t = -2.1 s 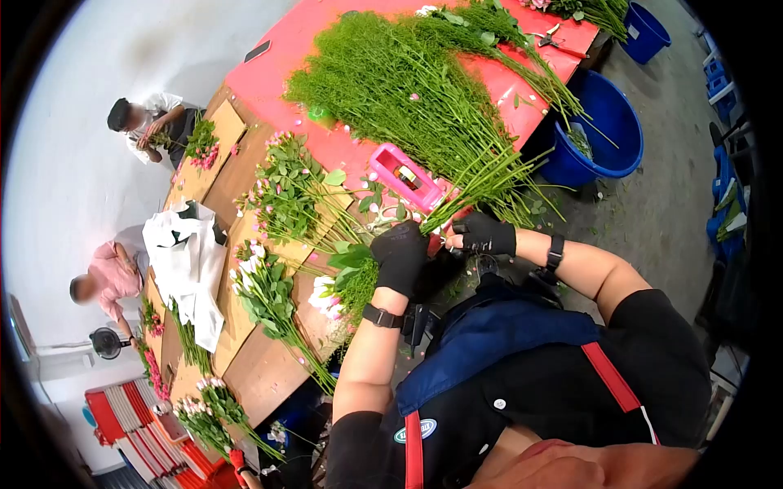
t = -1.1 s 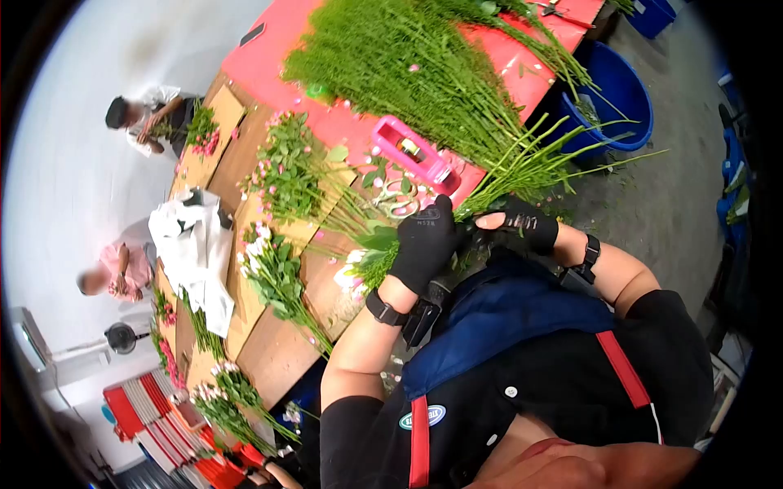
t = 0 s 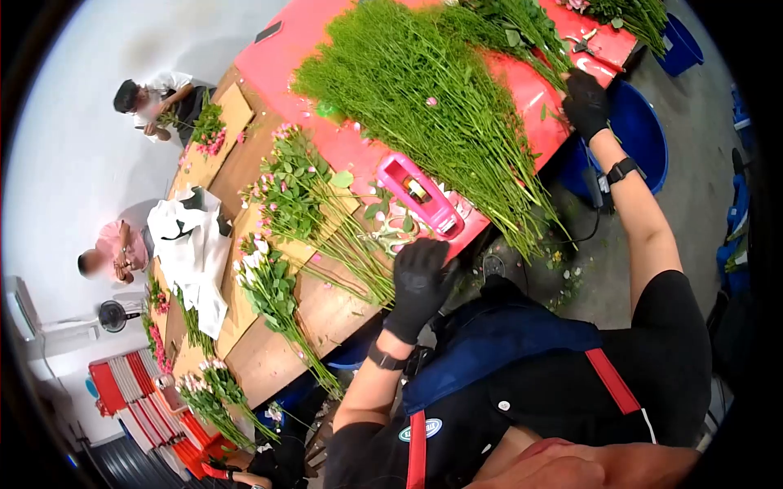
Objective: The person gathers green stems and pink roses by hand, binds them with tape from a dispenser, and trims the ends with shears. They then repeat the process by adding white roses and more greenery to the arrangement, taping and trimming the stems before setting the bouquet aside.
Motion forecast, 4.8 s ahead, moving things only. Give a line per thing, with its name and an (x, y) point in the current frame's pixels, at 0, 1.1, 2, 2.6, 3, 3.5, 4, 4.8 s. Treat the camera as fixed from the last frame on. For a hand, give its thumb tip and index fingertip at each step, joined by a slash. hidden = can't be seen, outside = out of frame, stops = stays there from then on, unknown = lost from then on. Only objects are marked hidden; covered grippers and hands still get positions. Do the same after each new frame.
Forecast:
bunch of feathery greenery with pink and white roses: hidden (462, 124) (584, 97) (457, 194) (465, 212) (430, 188) (458, 199) (431, 171)
left hand: (455, 264)/(447, 246) (477, 267)/(472, 253) (578, 241)/(576, 205) (476, 290)/(477, 282) (491, 294)/(494, 289) (482, 271)/(483, 272) (489, 289)/(490, 271) (433, 275)/(441, 272)
right hand: (562, 90)/(565, 77) (532, 185)/(532, 178) (609, 268)/(610, 260) (505, 291)/(500, 290) (505, 296)/(503, 294) (536, 325)/(536, 325) (493, 291)/(499, 281) (481, 194)/(479, 202)

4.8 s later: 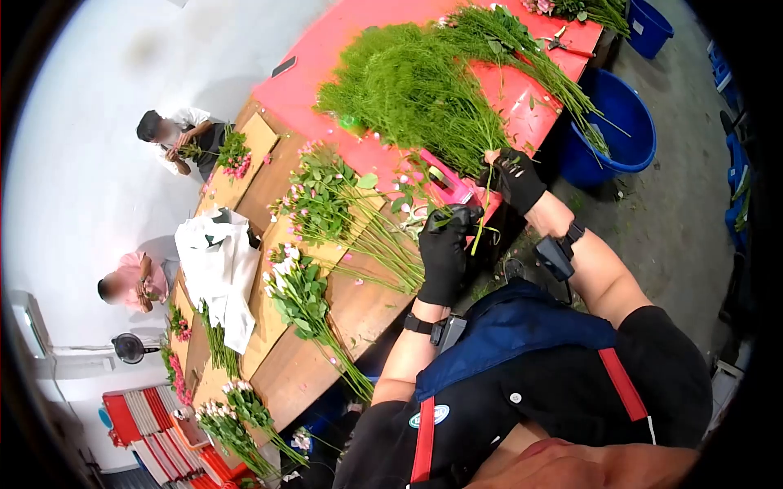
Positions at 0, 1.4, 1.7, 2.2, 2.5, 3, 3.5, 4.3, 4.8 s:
bunch of feathery greenery with pink and white roses: (447, 134) (348, 278) (342, 305) (354, 299) (347, 295) (347, 301) (340, 320) (257, 263) (218, 353)
left hand: (461, 213)/(468, 212) (363, 321)/(361, 307) (382, 321)/(387, 310) (381, 307)/(389, 301) (391, 304)/(400, 303) (388, 302)/(393, 305) (378, 335)/(377, 323) (263, 387)/(265, 380) (268, 365)/(268, 355)
right hand: (489, 152)/(489, 160) (381, 282)/(380, 274) (402, 313)/(400, 302) (412, 317)/(411, 308) (396, 303)/(412, 303) (418, 344)/(411, 343) (398, 354)/(410, 342) (475, 61)/(476, 48) (538, 51)/(536, 48)

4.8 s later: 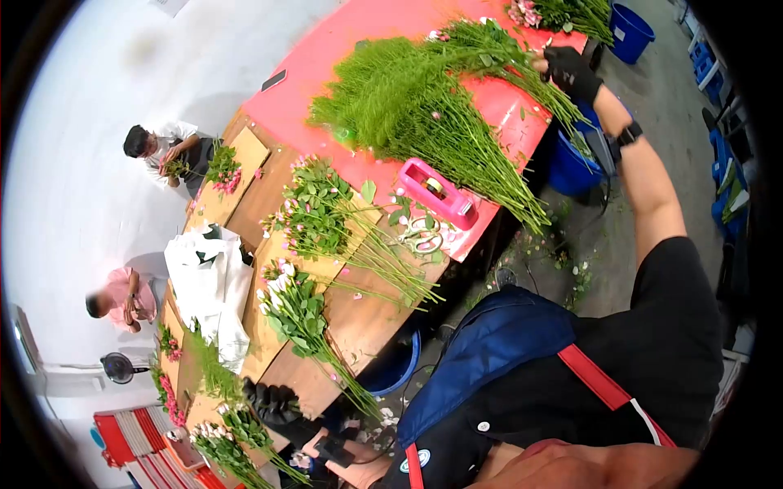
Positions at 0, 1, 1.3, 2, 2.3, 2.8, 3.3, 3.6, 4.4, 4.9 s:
bunch of feathery greenery with pink and white roses: (220, 373) (441, 133) (413, 158) (309, 335) (304, 345) (308, 360) (308, 351) (350, 333) (309, 339) (333, 320)
left hand: (274, 384)/(273, 373) (478, 174)/(451, 163) (444, 209)/(443, 189) (347, 339)/(348, 328) (341, 356)/(340, 343) (332, 356)/(338, 348) (347, 352)/(351, 339) (384, 352)/(392, 339) (292, 333)/(294, 327) (340, 316)/(344, 299)
right hand: (535, 64)/(532, 60) (593, 131)/(583, 138) (510, 211)/(511, 226) (371, 329)/(376, 325) (364, 349)/(364, 347) (378, 336)/(385, 339) (499, 224)/(488, 220) (396, 331)/(401, 324) (506, 321)/(506, 313) (389, 342)/(400, 326)

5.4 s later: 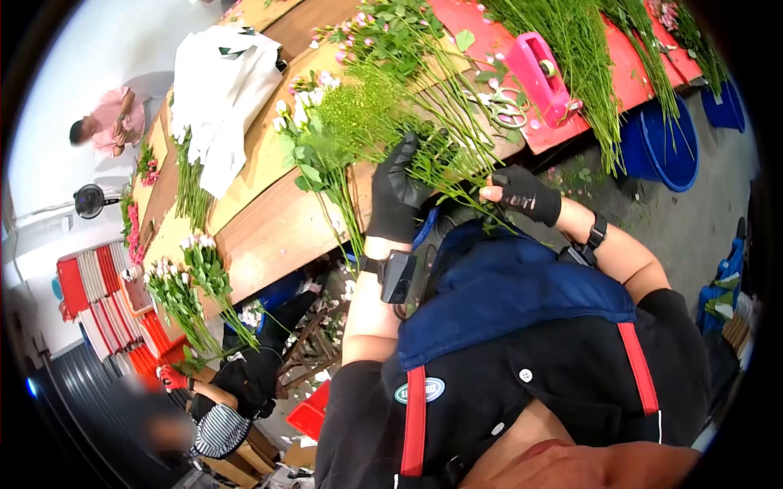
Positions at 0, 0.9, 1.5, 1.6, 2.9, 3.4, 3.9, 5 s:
bunch of feathery greenery with pink and white roses: (410, 149) (390, 191) (366, 209) (367, 213) (386, 161) (406, 158) (326, 212) (274, 288)
left hand: (406, 139)/(414, 133) (403, 178)/(420, 168) (381, 193)/(397, 184) (379, 200)/(395, 191) (437, 168)/(431, 153) (471, 170)/(459, 157) (341, 224)/(353, 202) (282, 280)/(292, 286)
right hand: (484, 192)/(494, 197) (522, 233)/(517, 226) (446, 65)/(456, 61) (448, 53)/(457, 48) (473, 147)/(462, 142) (469, 170)/(462, 168) (396, 246)/(392, 240) (345, 209)/(349, 202)

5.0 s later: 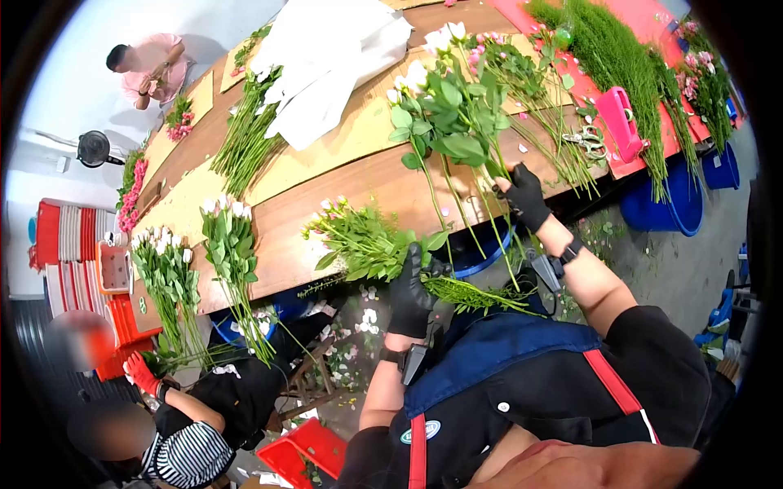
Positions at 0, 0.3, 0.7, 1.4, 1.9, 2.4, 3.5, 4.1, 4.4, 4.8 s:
bunch of feathery greenery with pink and white roses: (391, 257) (421, 226) (426, 220) (413, 233) (414, 244) (424, 243) (415, 237) (475, 213) (541, 213) (645, 218)
left hand: (411, 246)/(422, 255) (445, 226)/(453, 219) (450, 217)/(460, 208) (425, 233)/(434, 222) (412, 243)/(427, 234) (432, 247)/(443, 236) (436, 248)/(443, 235) (483, 229)/(492, 216) (562, 237)/(564, 220) (656, 267)/(661, 247)
right hand: (499, 179)/(500, 175) (510, 209)/(517, 201) (498, 229)/(501, 222) (484, 248)/(483, 245) (488, 229)/(495, 222) (470, 248)/(473, 241) (484, 179)/(488, 185) (518, 243)/(521, 237) (593, 263)/(597, 251) (662, 276)/(665, 267)

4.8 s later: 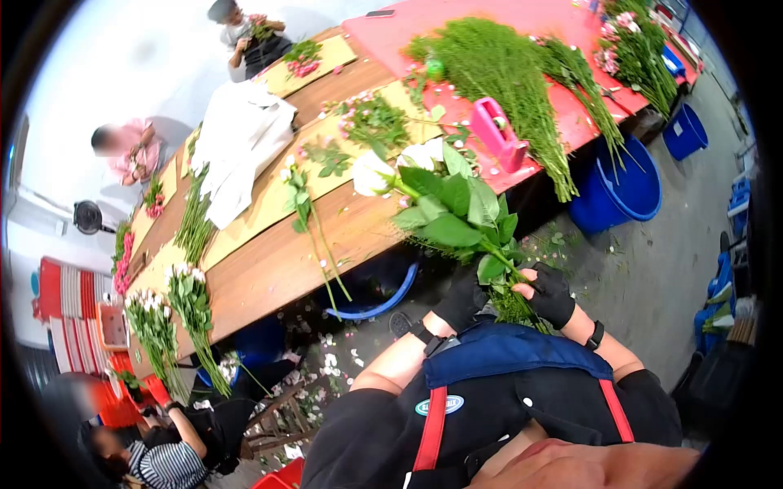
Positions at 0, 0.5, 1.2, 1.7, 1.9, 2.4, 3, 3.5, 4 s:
bunch of feathery greenery with pink and white roses: (471, 232) (554, 226) (570, 232) (514, 174) (484, 148) (471, 192) (511, 183) (508, 174) (537, 156)
left hand: (500, 281)/(504, 258) (571, 285)/(579, 262) (562, 272)/(572, 260) (536, 215)/(544, 200) (508, 192)/(508, 186) (518, 193)/(509, 178) (549, 189)/(537, 180) (545, 169)/(529, 164) (552, 149)/(545, 158)
right hand: (518, 289)/(520, 278) (596, 290)/(595, 289) (589, 266)/(589, 258) (545, 224)/(543, 206) (532, 190)/(531, 184) (529, 189)/(525, 179) (554, 127)/(546, 124) (517, 138)/(520, 138) (549, 155)/(541, 155)

